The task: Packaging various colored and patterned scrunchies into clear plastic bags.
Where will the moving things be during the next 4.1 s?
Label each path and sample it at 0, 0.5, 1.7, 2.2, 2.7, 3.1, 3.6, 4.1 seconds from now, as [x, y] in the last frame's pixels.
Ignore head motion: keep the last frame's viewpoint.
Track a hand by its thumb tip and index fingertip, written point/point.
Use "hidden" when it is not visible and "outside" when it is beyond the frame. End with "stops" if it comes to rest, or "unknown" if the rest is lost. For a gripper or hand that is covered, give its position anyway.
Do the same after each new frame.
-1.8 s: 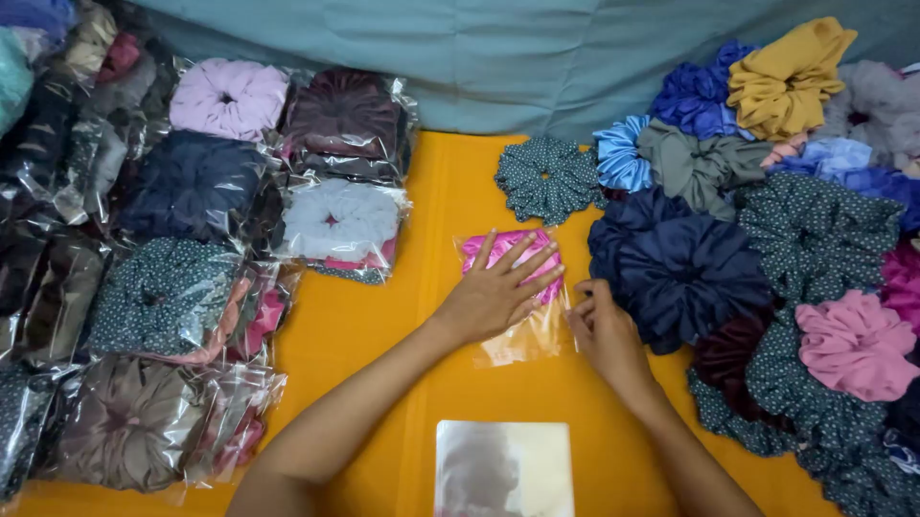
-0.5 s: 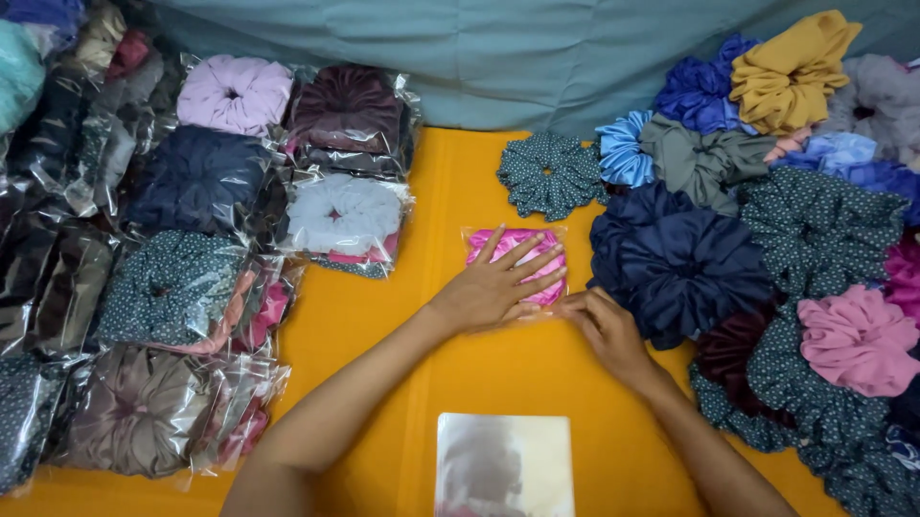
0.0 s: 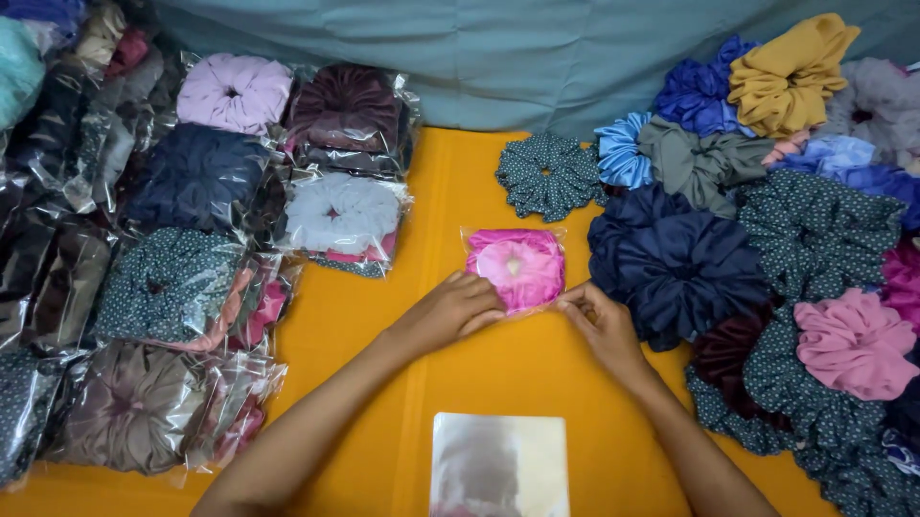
pink scrunchie in a clear plastic bag: [515, 270] [517, 269] [521, 267] [519, 270] [519, 270] [521, 263] [513, 286] [511, 295]
left hand: [505, 320]/[497, 314] [485, 321]/[483, 317] [480, 299]/[475, 301] [472, 305]/[477, 300] [472, 321]/[485, 292] [475, 292]/[487, 277] [479, 251]/[476, 245] [482, 262]/[472, 239]
right hand: [560, 305]/[557, 298] [564, 308]/[561, 301] [574, 305]/[578, 287] [569, 303]/[554, 296] [553, 330]/[551, 286] [562, 310]/[555, 280] [560, 263]/[558, 244] [550, 271]/[552, 246]

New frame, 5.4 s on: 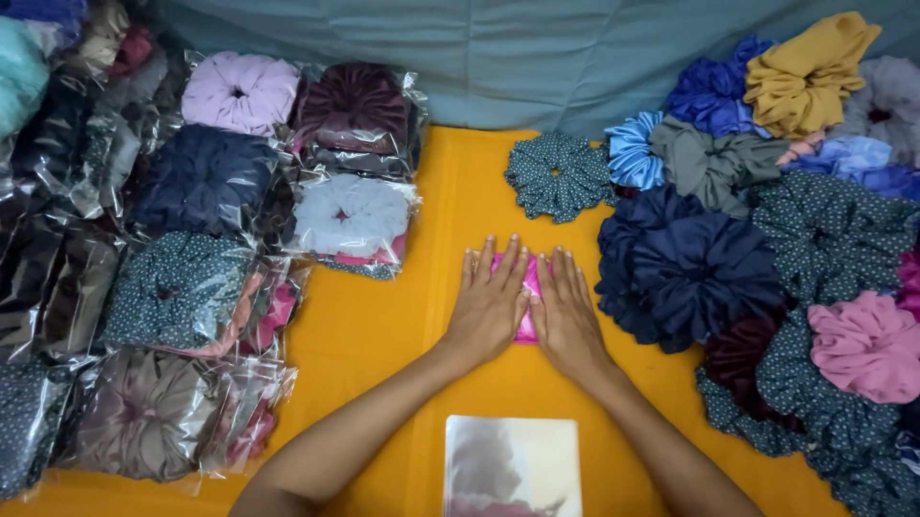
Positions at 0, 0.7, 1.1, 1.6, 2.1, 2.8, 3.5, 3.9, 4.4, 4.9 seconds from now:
pink scrunchie in a clear plastic bag: [519, 297] [520, 298] [517, 296] [520, 298] [520, 293] [365, 215] [354, 209] [348, 209] [338, 209] [338, 209]
teal polka-dot scrunchie: [556, 174] [556, 174] [556, 174] [556, 174] [556, 174] [556, 174] [556, 174] [556, 174] [534, 180] [518, 262]
left hand: [526, 294]/[526, 255] [513, 291]/[514, 276] [493, 272]/[475, 242] [494, 276]/[484, 260] [489, 270]/[490, 255] [314, 177]/[317, 171] [353, 195]/[318, 164] [356, 194]/[326, 161] [466, 245]/[479, 211] [475, 286]/[503, 273]
right hand: [535, 300]/[540, 259] [531, 301]/[539, 256] [534, 300]/[540, 257] [531, 303]/[559, 245] [528, 295]/[558, 248] [393, 217]/[412, 163] [371, 210]/[391, 164] [472, 208]/[475, 169] [515, 226]/[519, 184] [520, 296]/[525, 268]

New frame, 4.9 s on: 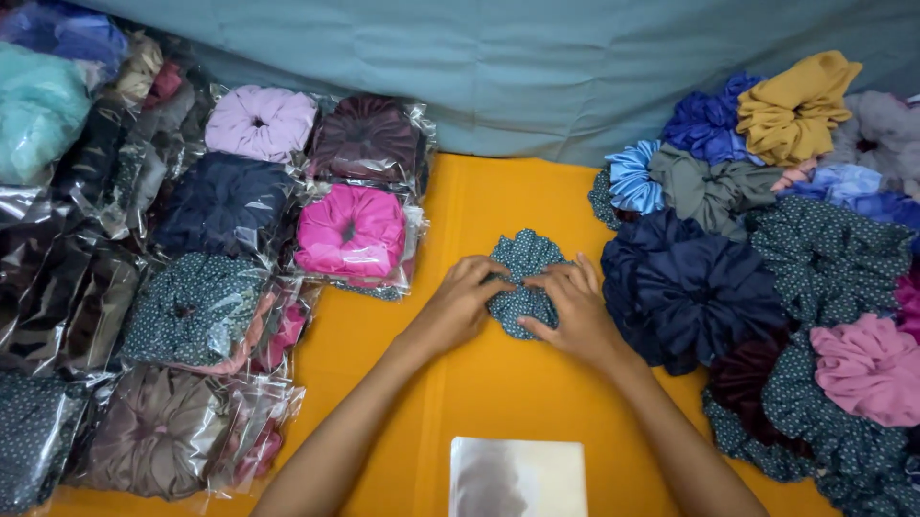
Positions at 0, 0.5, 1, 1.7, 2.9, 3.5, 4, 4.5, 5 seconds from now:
teal polka-dot scrunchie: [523, 283] [529, 292] [532, 296] stops
left hand: [481, 306]/[509, 294] [508, 318]/[501, 307] [495, 337]/[519, 311] [500, 338]/[499, 330] [517, 341]/[503, 328] [491, 334]/[507, 328] [490, 332]/[504, 331] [499, 331]/[500, 335] [500, 338]/[510, 323]
right hand: [526, 316]/[531, 289] [521, 335]/[520, 311] [545, 335]/[537, 327] [533, 338]/[532, 338] [541, 336]/[542, 336] [543, 348]/[546, 345] [519, 353]/[528, 339] [550, 342]/[546, 349] [547, 341]/[544, 334]

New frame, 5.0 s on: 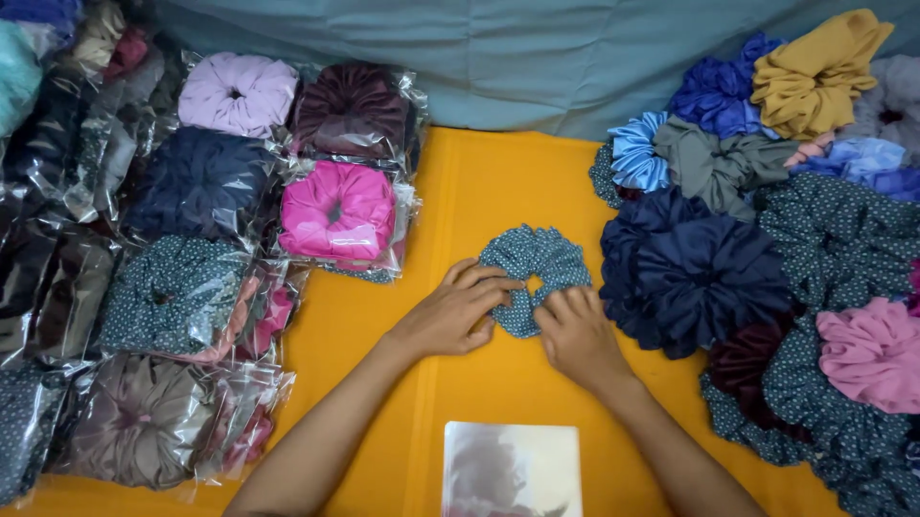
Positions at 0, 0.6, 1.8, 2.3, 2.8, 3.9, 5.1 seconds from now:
right hand: [543, 325]/[540, 318] [537, 327]/[539, 317] [536, 327]/[538, 324] [514, 333]/[519, 322] [518, 342]/[524, 323] [538, 323]/[541, 314] [547, 328]/[549, 329]

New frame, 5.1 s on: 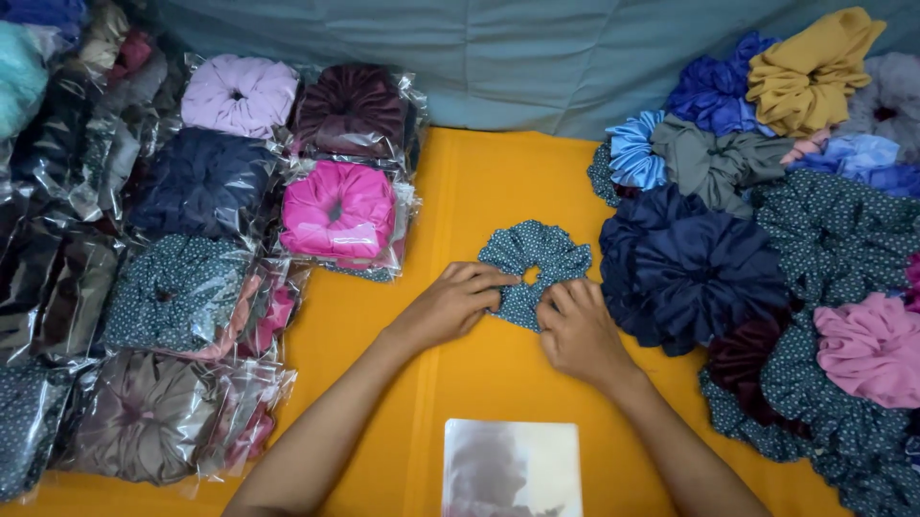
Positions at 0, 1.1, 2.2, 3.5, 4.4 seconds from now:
right hand: [546, 325]/[548, 326] [536, 321]/[538, 317] [505, 341]/[513, 324] [530, 321]/[541, 328] [538, 320]/[537, 318]

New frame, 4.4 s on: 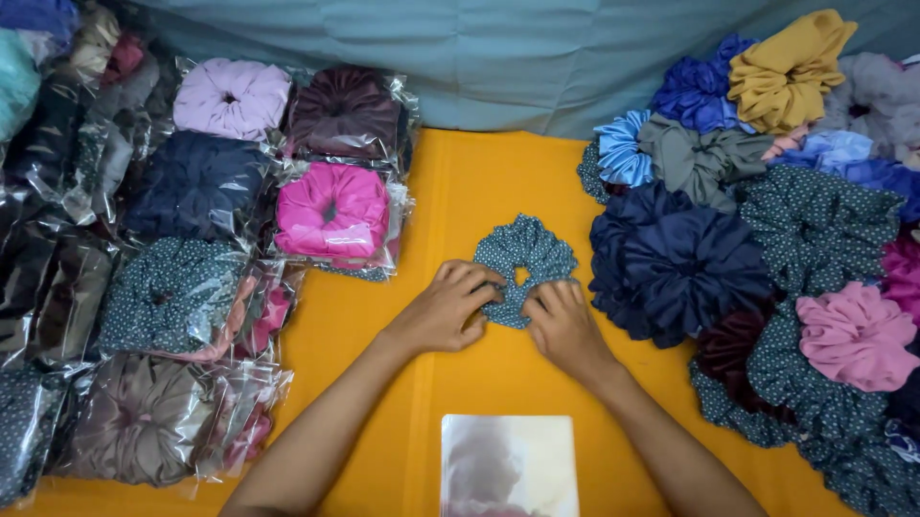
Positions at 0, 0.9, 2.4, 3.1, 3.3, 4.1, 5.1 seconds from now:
teal polka-dot scrunchie: [523, 271] [530, 271] [523, 284] [523, 284] [523, 284] [523, 298] [580, 347]
clear plastic bag: hidden hidden [507, 468] [507, 470] [511, 436] [476, 335] [506, 279]
left hand: [486, 318]/[494, 303] [480, 305]/[500, 293] [487, 453]/[503, 403] [478, 412]/[488, 412] [479, 399]/[491, 403] [476, 261]/[483, 248] [502, 274]/[509, 267]
right hand: [532, 318]/[531, 316] [518, 322]/[529, 315] [534, 432]/[528, 410] [531, 429]/[547, 423] [549, 365]/[548, 358] [534, 288]/[498, 288] [601, 340]/[585, 315]

